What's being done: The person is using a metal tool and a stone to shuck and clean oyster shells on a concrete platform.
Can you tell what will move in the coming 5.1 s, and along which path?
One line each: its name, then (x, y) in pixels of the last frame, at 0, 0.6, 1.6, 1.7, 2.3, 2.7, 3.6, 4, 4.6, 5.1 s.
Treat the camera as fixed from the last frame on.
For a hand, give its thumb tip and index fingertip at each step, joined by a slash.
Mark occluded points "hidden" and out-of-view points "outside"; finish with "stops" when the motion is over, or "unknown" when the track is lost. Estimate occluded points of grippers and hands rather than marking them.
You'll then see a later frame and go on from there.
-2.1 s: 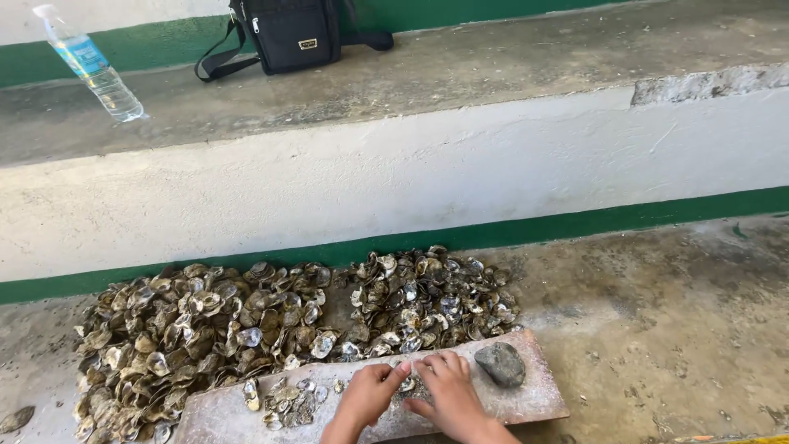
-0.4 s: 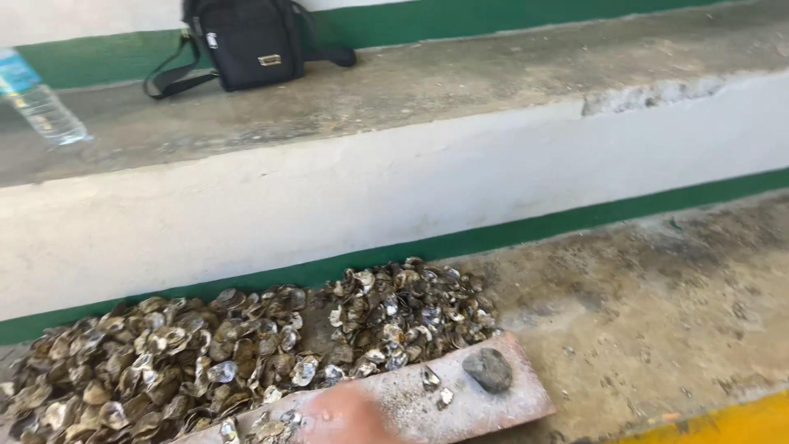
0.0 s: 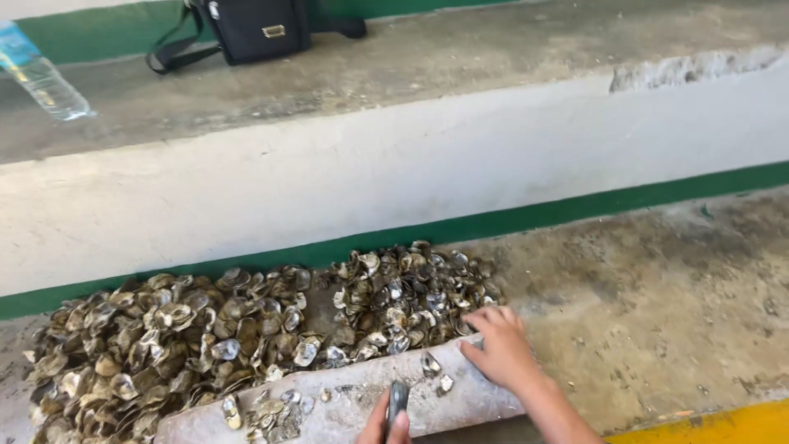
gray stone: (477, 360) (469, 351) (468, 340) (468, 340) (469, 349) (466, 347) (465, 348) (444, 342) (399, 381) (395, 385)
dark-handled metal spike tool: (397, 402) (411, 371) (413, 331) (411, 332) (361, 383) (377, 409) (385, 414) (389, 413) (389, 421) (390, 422)
left hand: (406, 415)/(395, 389) (420, 383)/(421, 355) (421, 357)/(403, 344) (423, 359)/(407, 350) (379, 395)/(360, 396) (382, 429)/(368, 411) (388, 431)/(374, 410) (394, 433)/(378, 409) (398, 430)/(384, 417) (400, 435)/(387, 424)
right hand: (462, 361)/(465, 330) (472, 378)/(474, 321) (464, 359)/(479, 318) (464, 360)/(479, 321) (454, 369)/(475, 322) (455, 363)/(476, 323) (457, 364)/(476, 326) (436, 358)/(446, 319) (394, 420)/(381, 374) (388, 419)/(378, 371)

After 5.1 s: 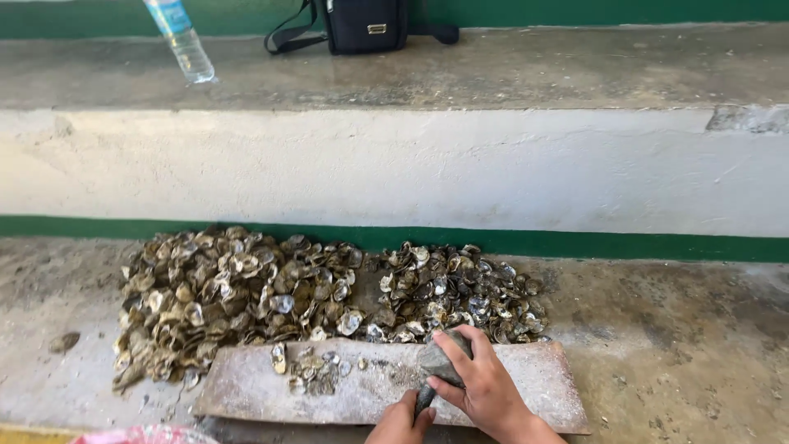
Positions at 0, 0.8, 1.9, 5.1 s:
gray stone: (443, 356) (482, 351) (525, 366) (525, 366)
dark-handled metal spike tool: (424, 397) (430, 390) (404, 380) (414, 402)
left hand: (431, 410)/(420, 398) (434, 404)/(420, 397) (391, 361)/(414, 388) (407, 406)/(415, 398)
right hand: (428, 387)/(427, 342) (465, 371)/(469, 331) (455, 376)/(450, 354) (444, 378)/(456, 386)

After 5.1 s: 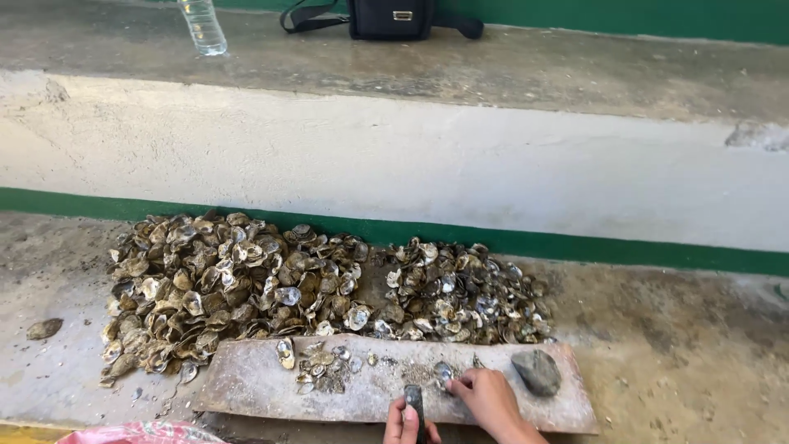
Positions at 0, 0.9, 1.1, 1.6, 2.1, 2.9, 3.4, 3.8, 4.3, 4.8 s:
gray stone: (536, 371) (532, 373) (530, 370) (498, 375) (502, 363) (513, 353) (536, 380) (539, 373) stops
dark-handled metal spike tool: (414, 407) (436, 395) (436, 396) (452, 400) (454, 396) (454, 398) (458, 394) (447, 380) (437, 379) (426, 377)
small pearly oyster shell: (444, 372) (446, 378) (446, 378) (446, 378) (446, 378) hidden hidden (449, 381) (444, 376) (460, 354)
left hand: (408, 411)/(414, 402) (436, 411)/(433, 402) (437, 412)/(434, 404) (459, 421)/(450, 405) (469, 425)/(462, 414) (468, 429)/(460, 408) (462, 380)/(446, 411) (456, 380)/(446, 408) (450, 380)/(442, 405) (418, 355)/(438, 380)
right hand: (451, 384)/(462, 392) (523, 390)/(548, 350) (521, 387)/(548, 351) (496, 395)/(500, 343) (485, 390)/(496, 344) (500, 373)/(498, 333) (507, 382)/(530, 346) (457, 413)/(465, 391) (453, 404)/(463, 392) (470, 373)/(490, 339)

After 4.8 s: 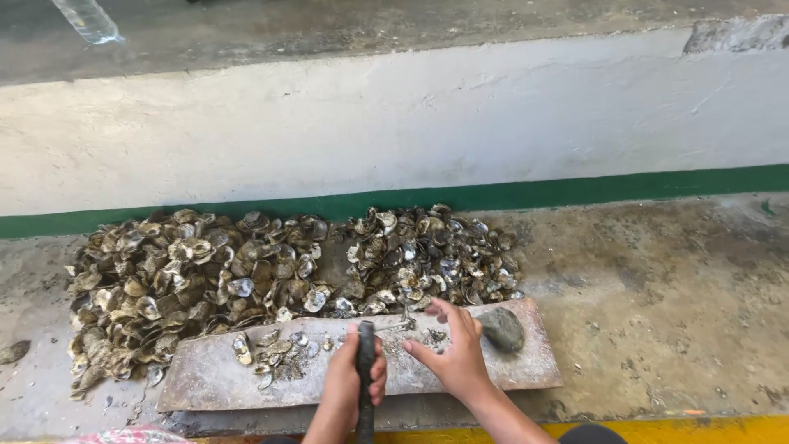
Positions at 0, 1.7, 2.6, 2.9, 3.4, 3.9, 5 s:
dark-handled metal spike tool: (366, 352) (382, 382) (374, 365) (371, 358) (352, 377) (368, 369) (366, 363)
dark brown oyster shell: hidden hidden (408, 310) (403, 345) (377, 372) (401, 356) (382, 369)
left hand: (356, 330)/(380, 352) (389, 388)/(400, 379) unknown
right hand: (407, 343)/(431, 304) (327, 313)/(335, 301) (409, 298)/(411, 309) (406, 338)/(409, 331) (407, 370)/(414, 349) (404, 353)/(405, 345) (466, 327)/(489, 289)

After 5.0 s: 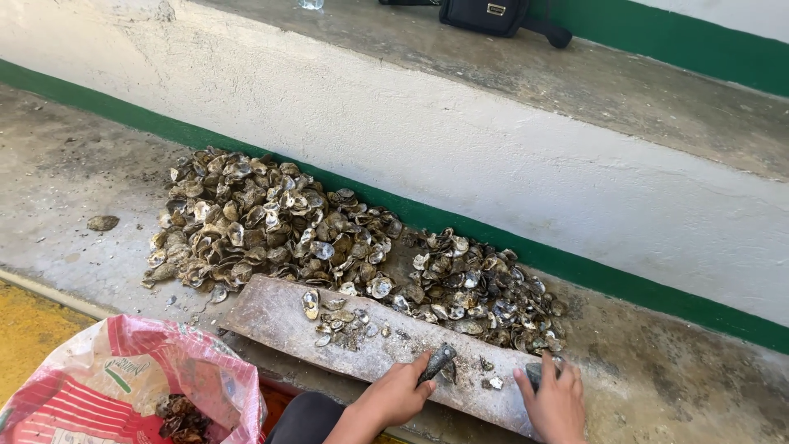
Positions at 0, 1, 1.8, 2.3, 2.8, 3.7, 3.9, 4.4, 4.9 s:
gray stone: (540, 375) (434, 328) (438, 332) (542, 388) (544, 400) stops
dark-handled metal spike tool: (436, 363) (428, 370) (430, 370) (439, 369) (449, 367) (432, 388) (434, 390) (429, 388) hidden
dark brown oyster shell: (449, 371) (449, 371) (449, 371) (449, 371) (473, 368) (470, 368) (474, 371) (478, 369) (478, 377)
left hand: (431, 384)/(426, 349) (433, 382)/(426, 376) (435, 389)/(428, 381) (445, 352)/(433, 377) (454, 371)/(447, 389) (435, 391)/(436, 396) (433, 386)/(436, 391) (426, 385)/(432, 397) unknown
right hand: (518, 369)/(549, 344) (422, 359)/(418, 322) (429, 357)/(427, 316) (519, 391)/(543, 368) (460, 383)/(470, 377) (472, 379)/(470, 381) (482, 375)/(476, 376) (482, 378)/(478, 373) (481, 378)/(468, 369)

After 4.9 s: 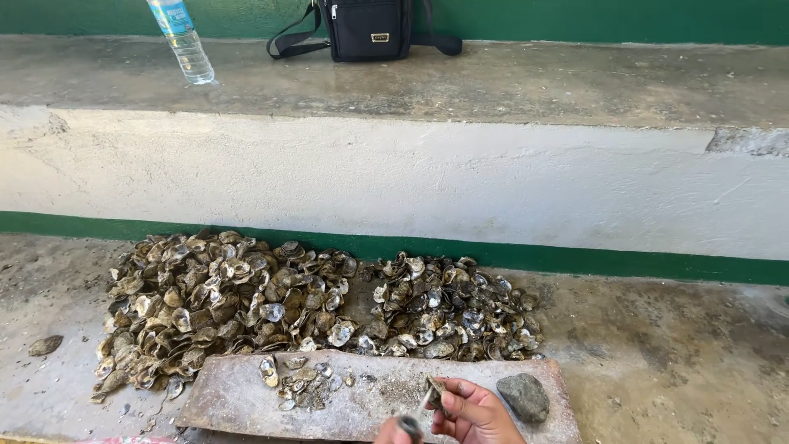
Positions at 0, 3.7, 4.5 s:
dark-handled metal spike tool: hidden (392, 415) (428, 369)
dark brown oyster shell: (434, 395) (425, 381) (440, 398)
right hand: (448, 393)/(439, 385) (437, 389)/(450, 381) (446, 407)/(451, 395)

